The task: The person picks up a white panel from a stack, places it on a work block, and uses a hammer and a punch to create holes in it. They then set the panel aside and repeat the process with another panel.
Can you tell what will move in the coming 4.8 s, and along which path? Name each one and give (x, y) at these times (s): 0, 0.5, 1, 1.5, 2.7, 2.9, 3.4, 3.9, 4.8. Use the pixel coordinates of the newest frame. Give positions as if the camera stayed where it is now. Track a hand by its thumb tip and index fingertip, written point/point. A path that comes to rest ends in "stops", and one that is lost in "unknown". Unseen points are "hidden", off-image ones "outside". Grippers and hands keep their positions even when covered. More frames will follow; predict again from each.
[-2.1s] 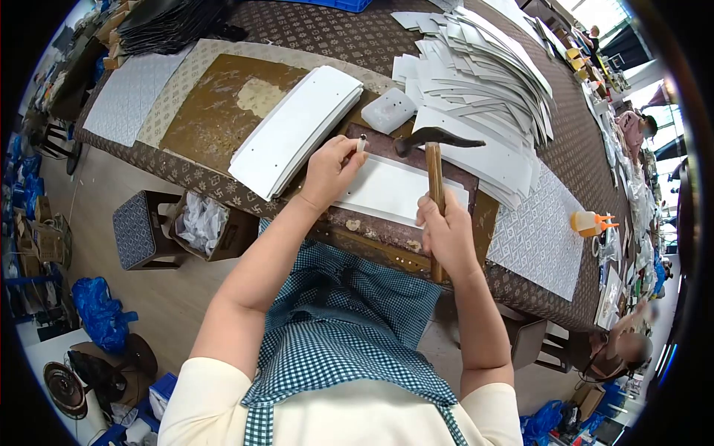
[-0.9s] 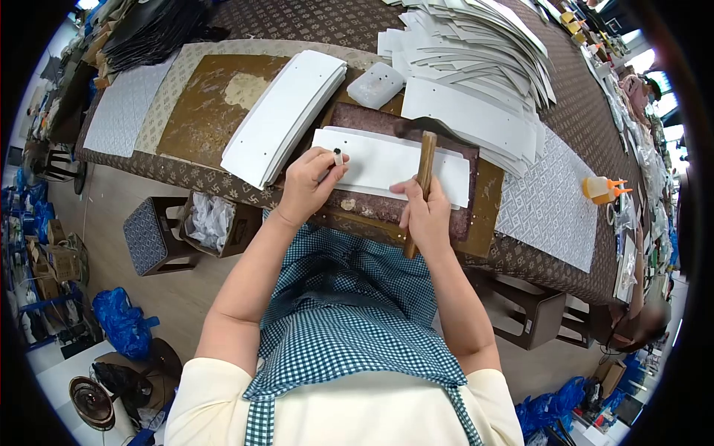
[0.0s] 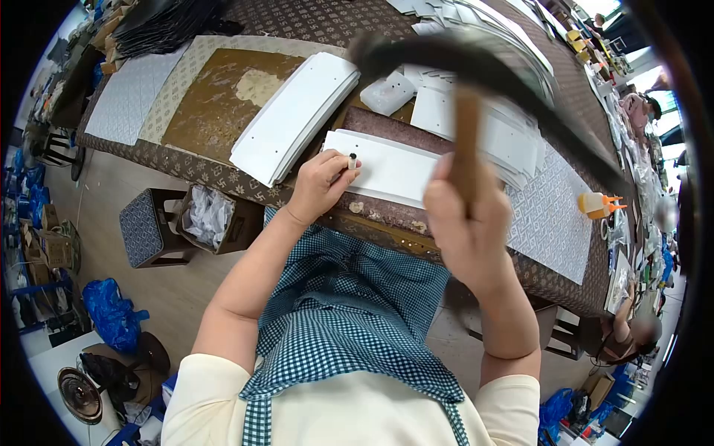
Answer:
wooden-handled hammer: (469, 128) (490, 204) (490, 206) (491, 205) (511, 182) (521, 204) (496, 209) (498, 209) (487, 198)
small white-wrapped hole punch: (353, 163) (352, 156) (438, 155) (459, 158) stops
left hand: (355, 172)/(354, 165) (354, 170)/(355, 164) (437, 162)/(437, 158) (458, 167)/(459, 160) (459, 169)/(460, 162) (460, 169)/(462, 160) (460, 168)/(462, 164) (458, 165)/(457, 161) (458, 163)/(455, 161)
right hand: (422, 195)/(430, 188) (480, 204)/(471, 208) (481, 208)/(470, 208) (481, 208)/(471, 206) (512, 207)/(515, 213) (509, 215)/(502, 222) (485, 211)/(477, 213) (480, 213)/(476, 215) (473, 211)/(473, 209)

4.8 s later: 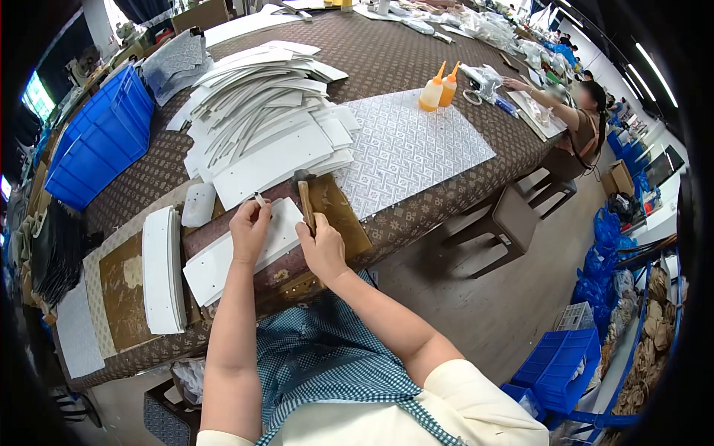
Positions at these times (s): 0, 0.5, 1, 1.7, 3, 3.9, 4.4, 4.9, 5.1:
wooden-handled hammer: (306, 205) (295, 217) (297, 216) (294, 218) (301, 218) (315, 213) stops
small white-wrapped hole punch: (261, 202) (266, 209) (266, 209) (266, 209) (266, 209) (261, 203) (248, 205) (242, 205) (240, 204)
left hand: (267, 205)/(267, 205) (226, 201)/(218, 179) (541, 321)/(578, 277) (243, 243)/(248, 234) (235, 233)/(241, 229) (264, 211)/(262, 200) (258, 207)/(257, 211) (252, 204)/(255, 201) (250, 201)/(253, 198)
right hand: (302, 226)/(308, 223) (296, 240)/(305, 221) (296, 240)/(304, 222) (294, 242)/(307, 225) (300, 240)/(311, 220) (308, 231)/(315, 217) stops

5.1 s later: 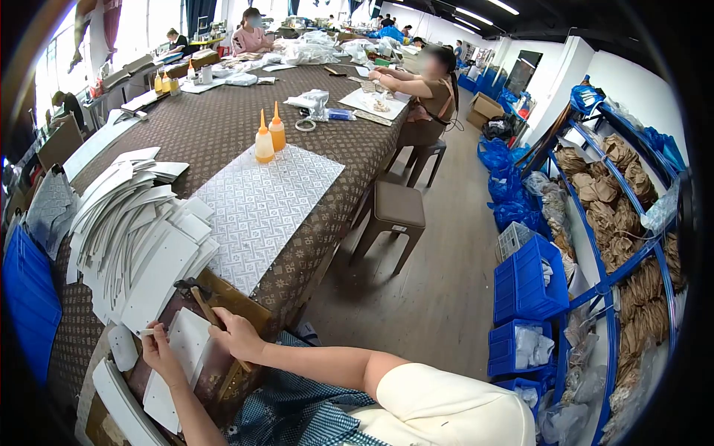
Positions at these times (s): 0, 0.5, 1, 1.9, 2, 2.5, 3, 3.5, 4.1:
wooden-handled hammer: (207, 312) (207, 304) (213, 313) (208, 309) (205, 298) (182, 326) (187, 323) (200, 312) (205, 307)
small white-wrapped hole punch: (148, 332) (170, 350) (175, 343) (184, 338) (183, 337) (182, 340) (185, 342) (182, 338) (168, 431)
left hand: (154, 326)/(156, 322) (176, 346)/(178, 342) (185, 340)/(183, 337) (196, 340)/(193, 341) (195, 339)/(192, 341) (192, 339)/(190, 343) (194, 339)/(192, 342) (190, 339)/(187, 341) (169, 424)/(165, 425)

